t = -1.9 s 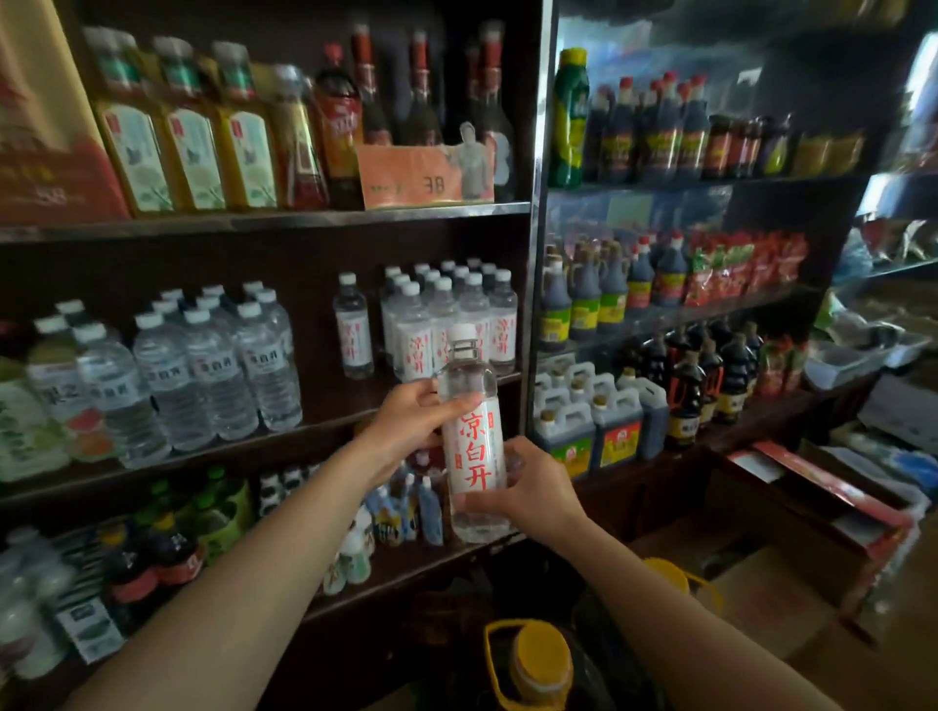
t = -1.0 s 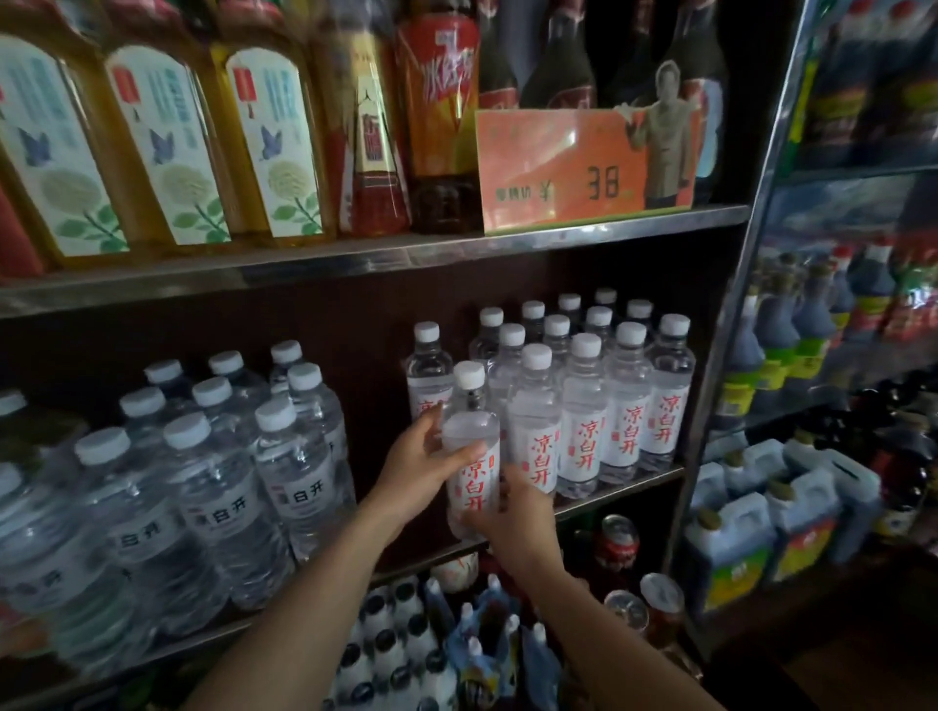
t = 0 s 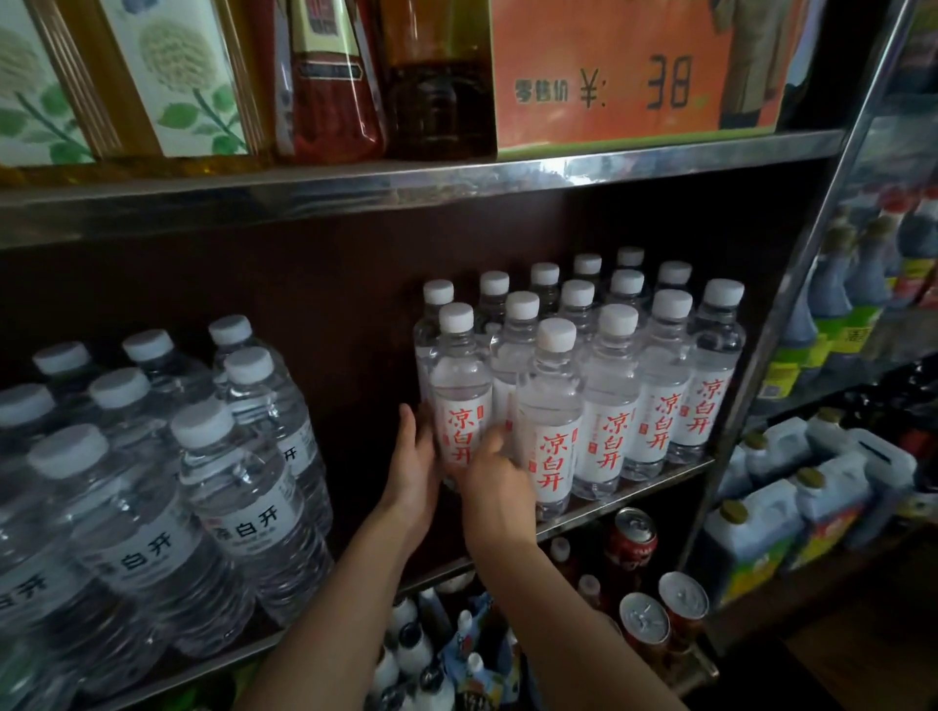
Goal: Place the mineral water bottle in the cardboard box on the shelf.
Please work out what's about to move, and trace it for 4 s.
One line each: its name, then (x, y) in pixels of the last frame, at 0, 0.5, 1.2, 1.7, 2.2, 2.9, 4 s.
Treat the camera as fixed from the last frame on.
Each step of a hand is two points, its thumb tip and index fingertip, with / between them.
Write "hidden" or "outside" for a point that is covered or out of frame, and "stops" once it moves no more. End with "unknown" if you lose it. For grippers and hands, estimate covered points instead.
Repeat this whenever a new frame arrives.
clear water bottle with red-lettered white label: (462, 399) (462, 399) (445, 370) stops
left hand: (413, 405)/(447, 401) (436, 426)/(455, 425) outside outside outside outside unknown
right hand: (457, 450)/(498, 417) (469, 486)/(497, 445) outside outside outside outside outside

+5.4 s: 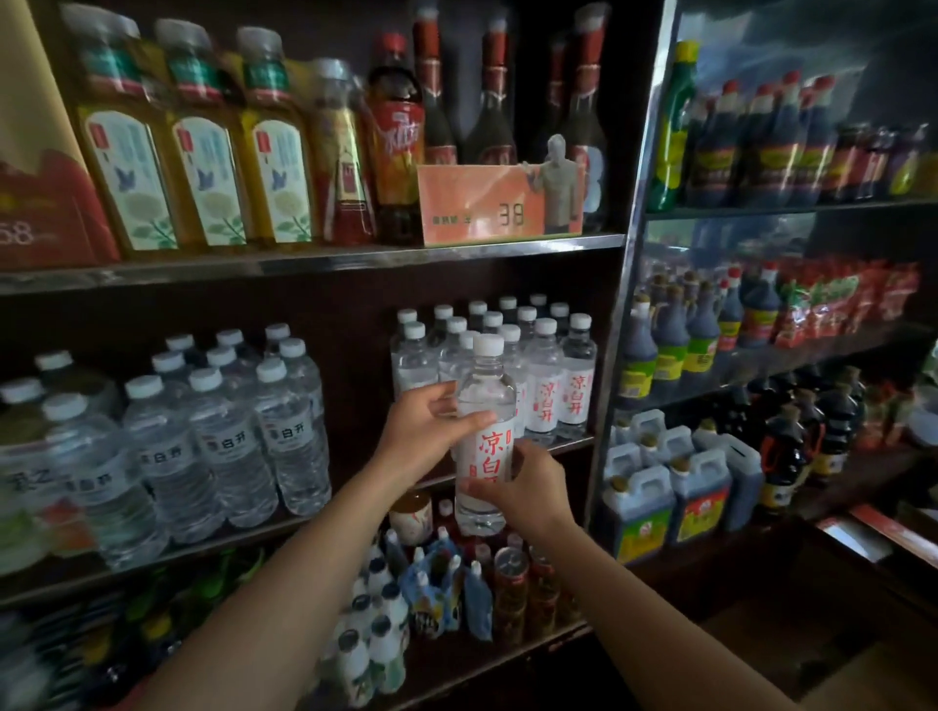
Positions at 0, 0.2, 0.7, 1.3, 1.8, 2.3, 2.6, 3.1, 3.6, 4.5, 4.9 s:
clear water bottle with red-lettered white label: (485, 435) (444, 419) (433, 413) stops
left hand: (494, 418)/(487, 393) (450, 409)/(447, 384) (437, 410)/(429, 385) (434, 412)/(417, 388) (499, 564)/(465, 525) outside outside outside outside outside outside
right hand: (460, 486)/(489, 459) (428, 466)/(463, 435) (419, 450)/(448, 429) (431, 450)/(456, 431) (549, 590)/(562, 547) outside outside outside outside outside outside

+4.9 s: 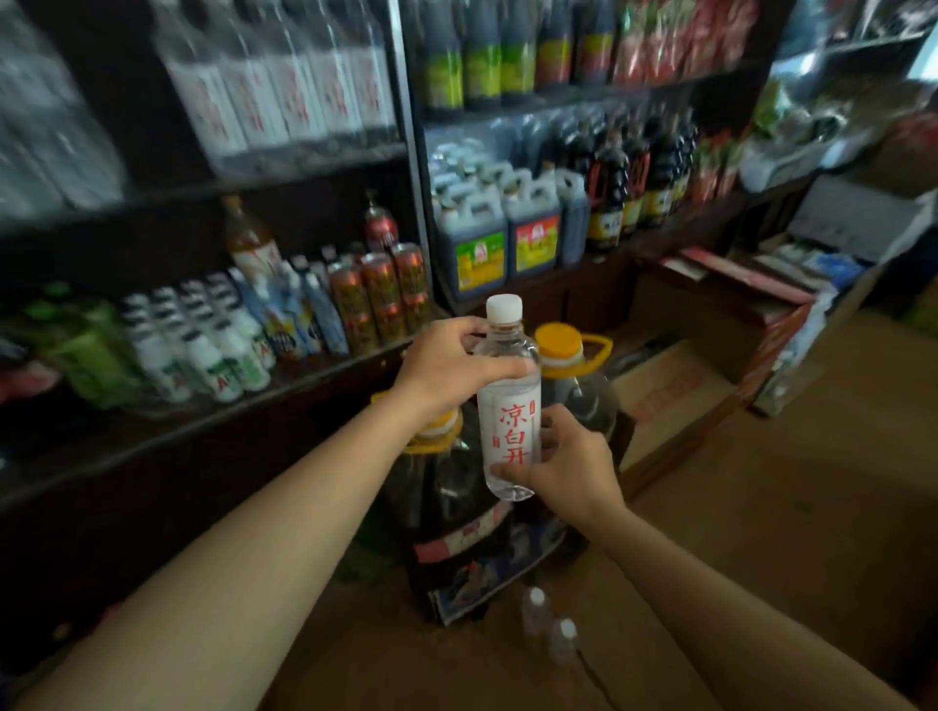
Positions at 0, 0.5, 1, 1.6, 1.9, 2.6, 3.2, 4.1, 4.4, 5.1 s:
clear water bottle with red-lettered white label: (509, 399) (338, 167) (197, 110) (183, 134) (185, 132) (191, 118) (167, 98) stops
left hand: (537, 361)/(519, 335) (317, 12)/(327, 50) outside (145, 50)/(139, 37) (148, 47)/(132, 34) (153, 42)/(141, 30) (140, 29)/(144, 31) (311, 212)/(312, 221) (401, 349)/(398, 347) (511, 620)/(501, 586)
right hand: (495, 468)/(525, 425) (319, 228)/(363, 187) (168, 143)/(211, 119) (161, 156)/(186, 143) (162, 146)/(185, 135) (178, 137)/(192, 110) (139, 149)/(157, 131) (380, 260)/(397, 267) (448, 371)/(464, 357) (545, 620)/(550, 627)

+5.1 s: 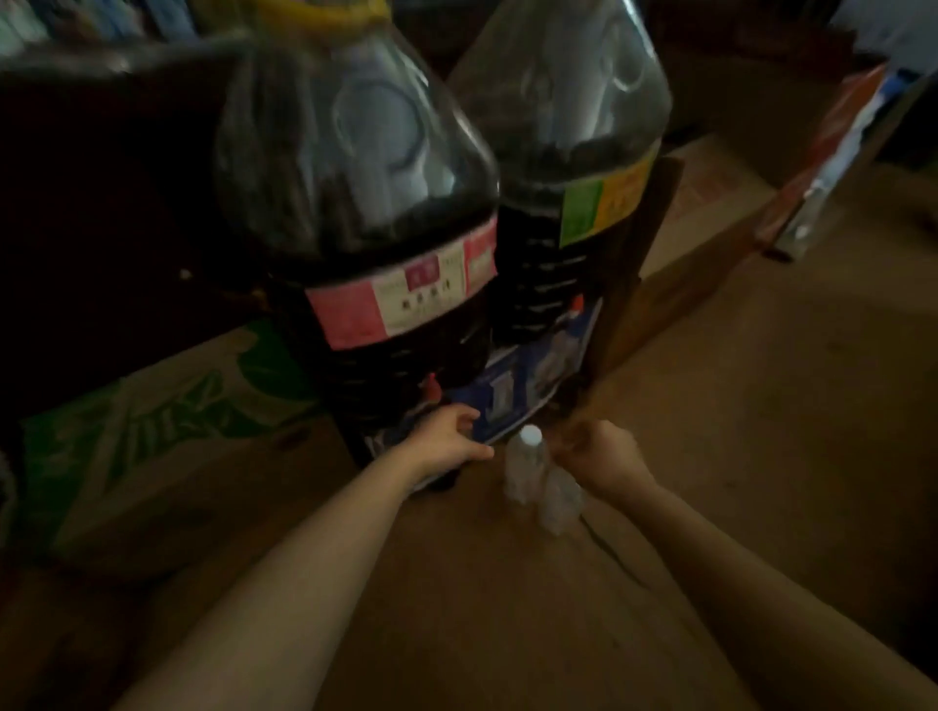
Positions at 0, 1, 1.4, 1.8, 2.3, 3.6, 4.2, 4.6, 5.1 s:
clear water bottle with red-lettered white label: (525, 465) (497, 449) (511, 302) hidden hidden outside outside outside outside
left hand: (496, 452)/(477, 415) (522, 439)/(509, 410) (545, 236)/(518, 228) unknown
right hand: (551, 444)/(559, 454) (534, 527)/(534, 518) (509, 430)/(539, 352) unknown

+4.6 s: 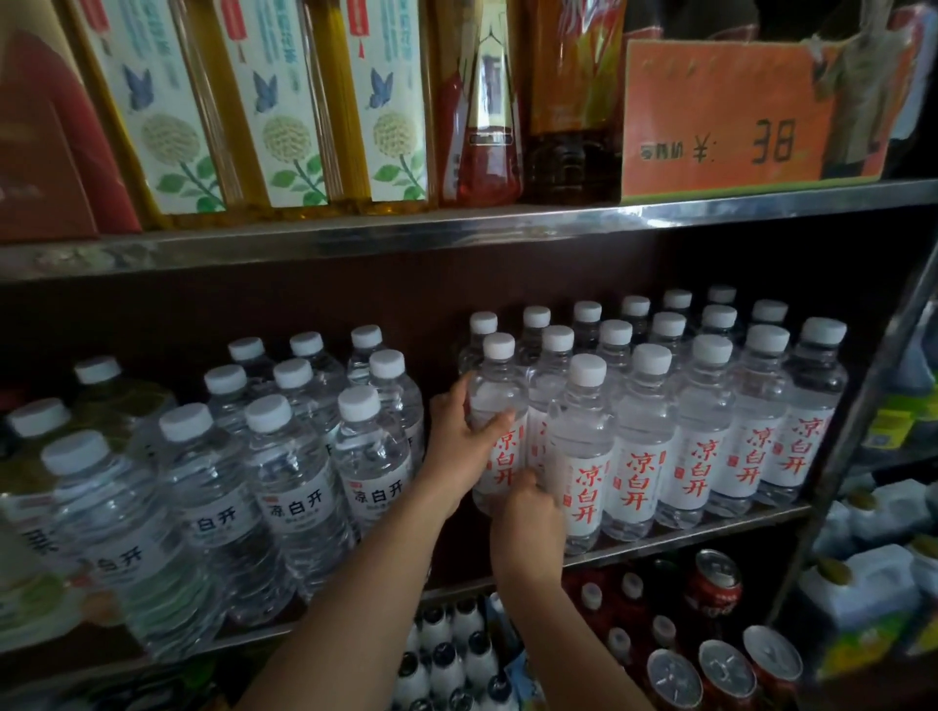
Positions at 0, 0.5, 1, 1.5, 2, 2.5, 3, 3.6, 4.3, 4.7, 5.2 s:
clear water bottle with red-lettered white label: (498, 425) (497, 423) (473, 394) stops
left hand: (515, 409)/(490, 366) (484, 436)/(442, 406) (622, 677)/(591, 644) unknown
right hand: (515, 492)/(518, 481) (508, 536)/(503, 504) outside unknown

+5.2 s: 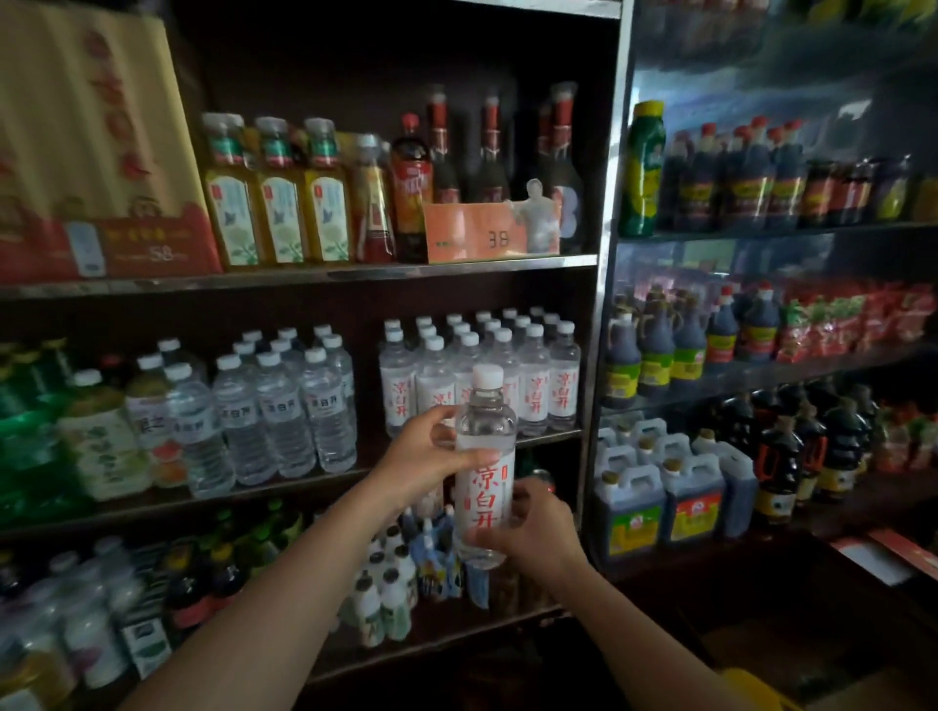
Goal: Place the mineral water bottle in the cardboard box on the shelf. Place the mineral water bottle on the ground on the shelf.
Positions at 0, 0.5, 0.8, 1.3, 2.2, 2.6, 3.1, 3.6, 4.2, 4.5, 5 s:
clear water bottle with red-lettered white label: (485, 466) (417, 426) (413, 431) (413, 417) (411, 412) (411, 412) hidden hidden hidden hidden hidden
left hand: (496, 456)/(478, 416) (416, 410)/(406, 379) (412, 404)/(398, 378) (409, 392)/(387, 365) (283, 437)/(284, 448) outside unknown
right hand: (468, 533)/(500, 494) (405, 462)/(423, 436) (403, 450)/(415, 431) (403, 434)/(418, 425) (357, 444)/(368, 428) outside unknown

